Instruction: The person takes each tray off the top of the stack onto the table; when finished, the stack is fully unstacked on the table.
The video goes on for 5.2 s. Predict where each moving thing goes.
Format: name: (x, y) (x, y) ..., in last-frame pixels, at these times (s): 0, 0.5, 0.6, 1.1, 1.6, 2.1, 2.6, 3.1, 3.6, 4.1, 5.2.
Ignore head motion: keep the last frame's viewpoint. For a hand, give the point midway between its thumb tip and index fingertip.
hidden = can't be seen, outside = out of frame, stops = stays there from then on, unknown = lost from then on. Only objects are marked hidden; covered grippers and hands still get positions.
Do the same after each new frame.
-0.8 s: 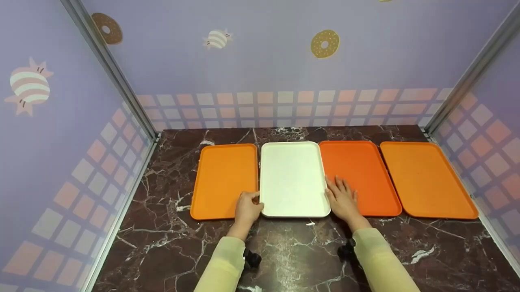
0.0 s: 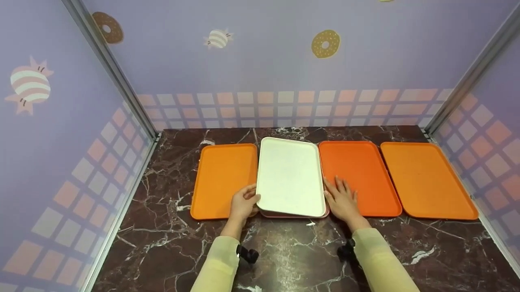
white plastic tray: (290, 177) (288, 177) (287, 178) (282, 174) (270, 171) (248, 169) (228, 168) (204, 169) (180, 175) (164, 184) (159, 183)
left hand: (256, 186) (252, 187) (252, 187) (245, 187) (232, 186) (210, 186) (189, 185) (166, 187) (139, 194) (121, 203) (123, 215)

